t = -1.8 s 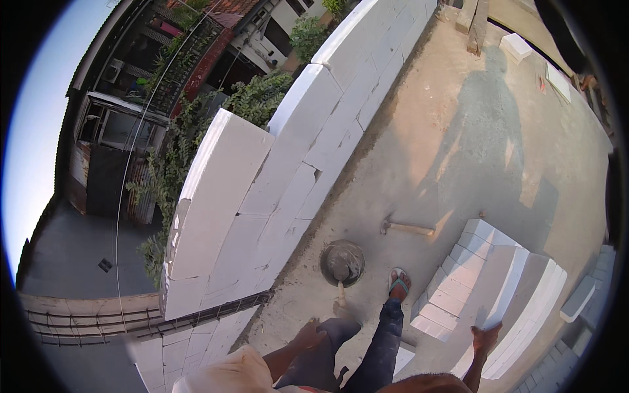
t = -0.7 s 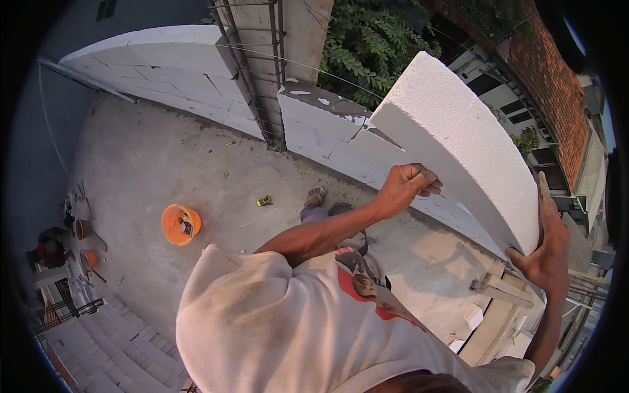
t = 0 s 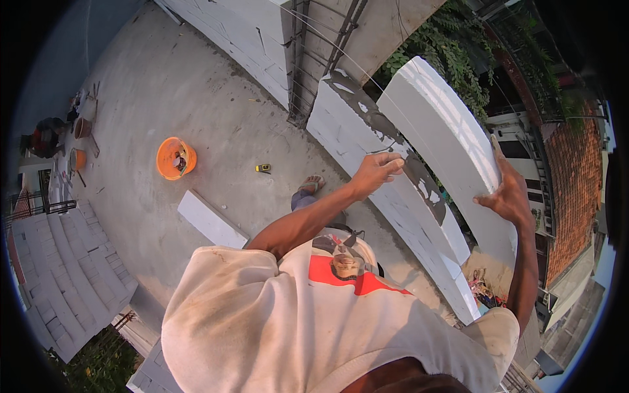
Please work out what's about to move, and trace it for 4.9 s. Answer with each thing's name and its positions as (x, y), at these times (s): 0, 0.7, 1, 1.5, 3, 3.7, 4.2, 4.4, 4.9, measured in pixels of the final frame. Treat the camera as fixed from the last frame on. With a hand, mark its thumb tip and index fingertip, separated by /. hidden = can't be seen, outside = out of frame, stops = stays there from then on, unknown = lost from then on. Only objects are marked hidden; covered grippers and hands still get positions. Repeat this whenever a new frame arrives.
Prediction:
white aerated concrete block: (450, 145) (404, 126) (396, 121) (397, 127) (387, 128) (389, 140) (386, 128) stops
left hand: (401, 161)/(400, 158) (385, 119)/(371, 126) (372, 111)/(365, 122) (367, 108)/(371, 117) (343, 156)/(336, 155) (312, 199)/(310, 191) (288, 216)/(287, 202) (274, 225)/(278, 204) (275, 226)/(278, 197)
right hand: (482, 204)/(497, 144) (430, 172)/(443, 110) (425, 167)/(437, 106) (425, 164)/(436, 111) (418, 170)/(433, 121) (415, 157)/(426, 120) (315, 250)/(312, 257) (294, 273)/(293, 275) (326, 258)/(335, 258)

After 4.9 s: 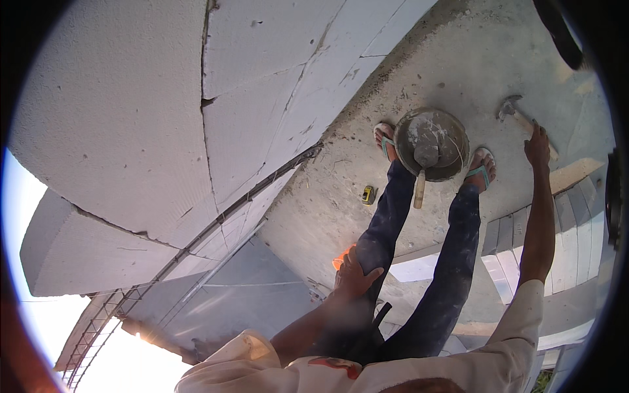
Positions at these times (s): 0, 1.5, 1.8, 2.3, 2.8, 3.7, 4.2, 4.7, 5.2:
claw hammer with wooden handle: (523, 122) (92, 294) (99, 268) (112, 252) (112, 219) (129, 214) (114, 206) hidden (101, 227)
left hand: (382, 271)/(350, 248) (176, 271)/(178, 256) (182, 261)/(183, 248) (181, 259)/(186, 248) (177, 255)/(188, 238) (176, 256)/(185, 240) (191, 252)/(196, 239) (159, 311)/(153, 308) (114, 260)/(119, 242)
right hand: (528, 140)/(533, 120) (112, 338)/(87, 308) (109, 309)/(95, 291) (112, 292)/(107, 284) (110, 279)/(103, 272) (119, 278)/(120, 278) (100, 285)/(100, 282) (64, 330)/(45, 313) (97, 328)/(79, 315)

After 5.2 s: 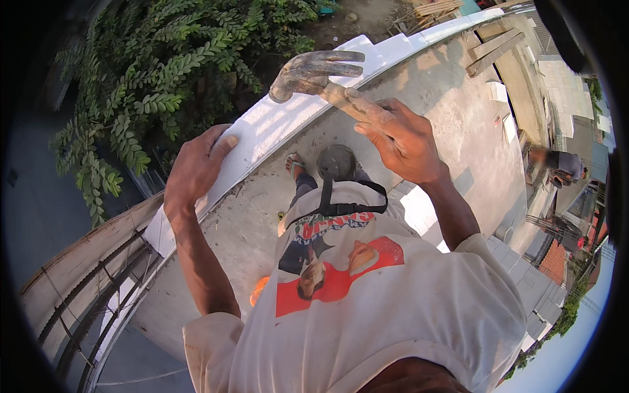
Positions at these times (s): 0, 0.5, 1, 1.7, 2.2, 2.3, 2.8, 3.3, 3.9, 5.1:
claw hammer with wooden handle: (339, 95) (322, 101) (316, 113) (323, 138) (413, 187) (411, 183) (389, 157) (376, 126) stops
mortar trowel with wooden handle: hidden hidden hidden hidden (341, 174) (341, 174) (341, 174) (341, 174) (342, 176) (353, 165)
left hand: (233, 135)/(229, 128) (231, 135)/(229, 130) (231, 134)/(230, 131) (222, 139)/(224, 134) (326, 165)/(322, 147) (367, 180)/(362, 173) (389, 225)/(363, 216) (391, 219)/(371, 225) (392, 221)/(378, 227) (395, 217)/(380, 223)
right hand: (367, 129)/(360, 105) (344, 128)/(334, 114) (350, 134)/(326, 117) (364, 157)/(367, 114) (412, 184)/(413, 187) (412, 184)/(412, 185) (400, 162)/(396, 156) (363, 179)/(367, 173) (346, 176)/(348, 176) (365, 184)/(366, 178)

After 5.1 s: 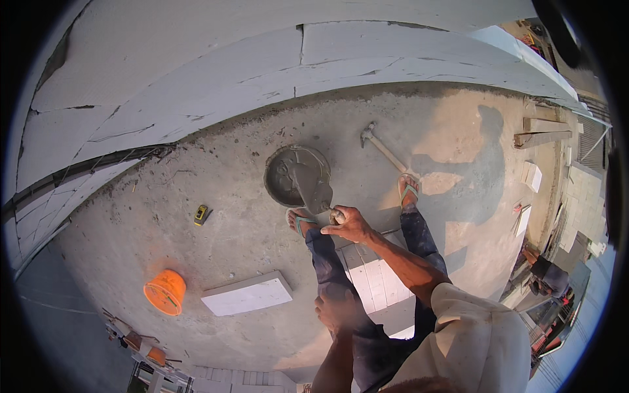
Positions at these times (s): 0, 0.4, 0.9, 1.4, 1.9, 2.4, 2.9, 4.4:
mortar trowel with wooden handle: (314, 194) (515, 130) (521, 52) (501, 75) (316, 190) (297, 191) (430, 136) (327, 189)
left hand: (349, 294)/(323, 291) (354, 284)/(328, 286) (355, 280)/(330, 280) (355, 283)/(329, 283) (351, 287)/(328, 287) (348, 290)/(326, 288) (349, 285)/(326, 285) (346, 285)/(325, 286)
right hand: (325, 230)/(332, 218) (476, 179)/(476, 175) (516, 91)/(518, 77) (468, 108)/(479, 98) (323, 209)/(329, 206) (307, 209)/(314, 207) (408, 184)/(403, 184) (340, 213)/(343, 207)

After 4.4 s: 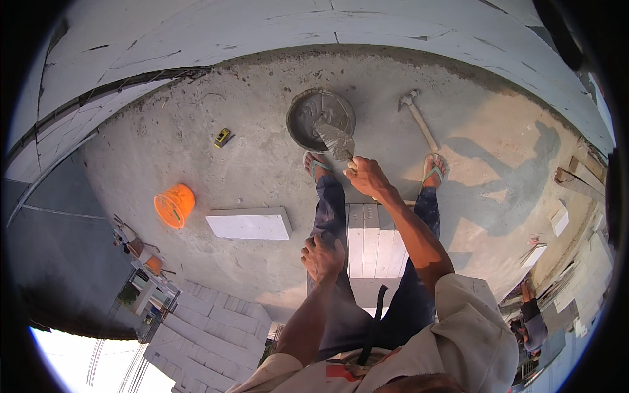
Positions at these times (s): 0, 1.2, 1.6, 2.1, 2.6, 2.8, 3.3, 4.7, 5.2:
mortar trowel with wooden handle: (337, 142) (425, 129) hidden hidden (526, 146) (421, 155) (331, 116) hidden (491, 135)
right hand: (349, 169)/(355, 165) (431, 178)/(433, 171) (591, 148)/(597, 140) (593, 134)/(595, 132) (508, 166)/(517, 163) (417, 186)/(421, 185) (329, 137)/(332, 135) (599, 153)/(603, 148) (474, 165)/(481, 159)

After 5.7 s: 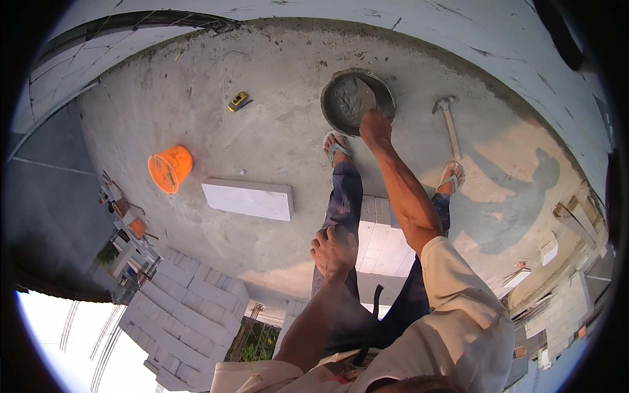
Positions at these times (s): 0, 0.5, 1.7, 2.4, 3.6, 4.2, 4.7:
mortar trowel with wooden handle: (367, 100) (351, 116) hidden (572, 99) (359, 128) stops
left hand: (351, 237)/(330, 228) (347, 236)/(328, 227) (358, 228)/(336, 216) (357, 230)/(336, 219) (369, 230)/(354, 227) (381, 259)/(377, 261) (369, 284)/(368, 306)
right hand: (361, 123)/(367, 122) (359, 142)/(369, 139) (594, 144)/(589, 146) (557, 178)/(573, 163) (450, 248)/(447, 235) (473, 234)/(463, 201) (483, 237)/(460, 211)

